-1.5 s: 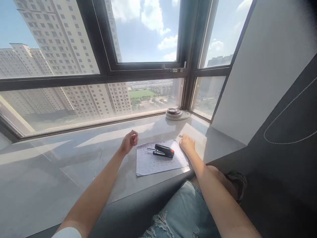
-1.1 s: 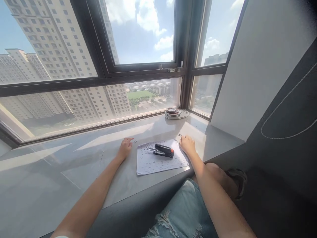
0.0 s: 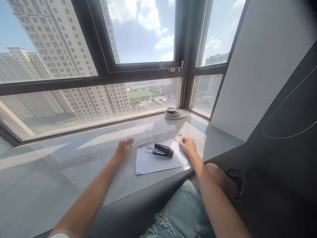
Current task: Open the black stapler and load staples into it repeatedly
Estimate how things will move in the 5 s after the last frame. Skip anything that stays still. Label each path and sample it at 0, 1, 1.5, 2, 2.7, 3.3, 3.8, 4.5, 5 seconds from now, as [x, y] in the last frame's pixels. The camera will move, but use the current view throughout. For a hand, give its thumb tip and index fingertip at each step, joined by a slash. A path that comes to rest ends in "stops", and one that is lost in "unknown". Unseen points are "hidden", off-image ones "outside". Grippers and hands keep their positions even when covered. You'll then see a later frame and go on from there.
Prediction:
black stapler with orange button: [163, 150] [162, 149] [163, 151] [163, 151] [164, 151] [162, 153] [162, 154] [182, 150] [186, 148]
white paper sheets with handwriting: [160, 157] [160, 157] [160, 157] [160, 157] [160, 157] [160, 157] [160, 157] [179, 157] [180, 155]
small silver staple strip: [132, 140] [151, 146] hidden hidden hidden hidden hidden hidden hidden
left hand: [133, 142]/[135, 142] [155, 149]/[155, 147] [156, 151]/[157, 149] [156, 151]/[155, 150] [150, 152]/[151, 150] [153, 152]/[154, 151] [155, 153]/[152, 152] [148, 142]/[145, 145] [148, 142]/[145, 146]
right hand: [182, 142]/[182, 144] [166, 152]/[163, 145] [170, 152]/[164, 145] [170, 152]/[165, 145] [171, 152]/[166, 145] [170, 153]/[164, 146] [167, 155]/[162, 148] [188, 152]/[182, 144] [193, 144]/[190, 132]

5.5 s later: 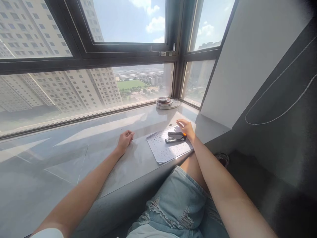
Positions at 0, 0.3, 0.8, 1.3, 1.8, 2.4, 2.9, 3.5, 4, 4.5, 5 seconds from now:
black stapler with orange button: [176, 137] [176, 137] [176, 137] [176, 137] [175, 138] [151, 146] [162, 139] stops
white paper sheets with handwriting: [170, 144] [170, 144] [170, 144] [170, 144] [169, 146] [146, 154] [114, 169] [159, 145] stops
left hand: [134, 133]/[132, 136] [134, 133]/[132, 136] [128, 129]/[122, 138] [126, 130]/[119, 138] [128, 131]/[119, 138] [116, 133]/[108, 139] [89, 151]/[84, 150] [89, 150]/[89, 147] [142, 137]/[144, 137] [149, 141]/[149, 136] [147, 141]/[151, 135]
right hand: [177, 125]/[176, 124] [176, 121]/[174, 124] [180, 123]/[177, 127] [186, 121]/[176, 127] [171, 129]/[169, 128] [149, 135]/[147, 131] [121, 146]/[120, 138] [162, 131]/[161, 127] [168, 128]/[166, 132] [162, 142]/[161, 139] [162, 145]/[158, 139]

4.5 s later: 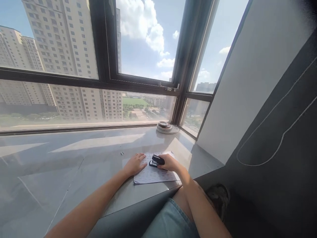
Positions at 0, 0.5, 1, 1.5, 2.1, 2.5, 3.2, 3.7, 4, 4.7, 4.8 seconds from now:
left hand: [146, 164]/[147, 157] [144, 163]/[149, 157] [145, 162]/[148, 157] [145, 165]/[148, 158] [149, 170]/[150, 161] [150, 170]/[151, 163] [149, 169]/[150, 164] stops
right hand: [159, 167]/[158, 163] [159, 170]/[155, 163] [160, 170]/[156, 162] [161, 169]/[160, 164] [161, 168]/[161, 164] [164, 149]/[163, 157] [165, 156]/[169, 164] [166, 152]/[168, 160] [167, 155]/[168, 161] [167, 156]/[168, 161] unknown

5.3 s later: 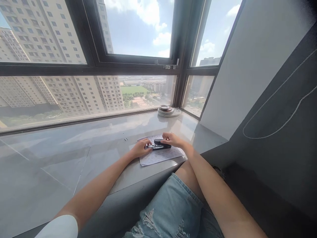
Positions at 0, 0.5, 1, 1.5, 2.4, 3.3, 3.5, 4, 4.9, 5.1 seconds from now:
black stapler with orange button: [162, 144] [161, 143] [161, 144] [161, 144] [161, 142] [156, 137] [156, 138] [156, 139] [157, 138] [158, 138]
left hand: [152, 149]/[152, 146] [152, 147]/[153, 146] [151, 148]/[152, 148] [151, 148]/[150, 148] [151, 146]/[151, 141] [148, 140]/[148, 140] [147, 141]/[148, 140] [147, 141]/[148, 140] [145, 138]/[147, 139] [143, 137]/[146, 138]
right hand: [161, 141]/[165, 141] [163, 148]/[165, 144] [163, 148]/[165, 144] [163, 148]/[165, 144] [162, 146]/[165, 143] [161, 139]/[160, 139] [161, 137]/[160, 139] [160, 137]/[159, 139] [162, 137]/[160, 138] [161, 139]/[162, 137]

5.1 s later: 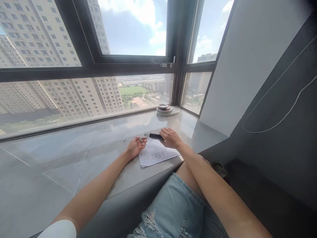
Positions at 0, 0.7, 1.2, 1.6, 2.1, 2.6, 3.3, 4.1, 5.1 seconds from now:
left hand: [141, 138]/[145, 138] [144, 136]/[149, 144] [146, 139]/[150, 147] [146, 141]/[151, 148] [146, 142]/[152, 150] [144, 139]/[151, 146] [145, 139]/[151, 147] [146, 140]/[151, 147] [128, 141]/[125, 136]
right hand: [160, 139]/[161, 137] [158, 144]/[163, 142] [157, 138]/[159, 135] [151, 144]/[150, 139] [150, 139]/[151, 141] [185, 136]/[184, 134] [184, 135]/[184, 133] [180, 133]/[180, 130] [180, 136]/[177, 135]

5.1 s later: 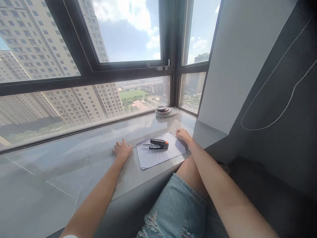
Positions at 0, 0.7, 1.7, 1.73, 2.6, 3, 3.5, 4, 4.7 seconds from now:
small silver staple strip: hidden [129, 139] [142, 141] [142, 141] [140, 138] [141, 137] [143, 140] [146, 143] hidden
left hand: [128, 145]/[125, 140] [128, 141]/[130, 140] [142, 141]/[143, 141] [141, 141]/[143, 141] [138, 138]/[139, 136] [140, 138]/[141, 137] [143, 140]/[143, 139] [148, 144]/[149, 145] [148, 145]/[150, 145]
right hand: [179, 137]/[176, 136] [179, 137]/[176, 137] [179, 137]/[177, 138] [179, 137]/[177, 138] [179, 137]/[177, 138] [179, 137]/[177, 137] [178, 137]/[177, 137] [179, 138]/[176, 138] [173, 141]/[170, 141]

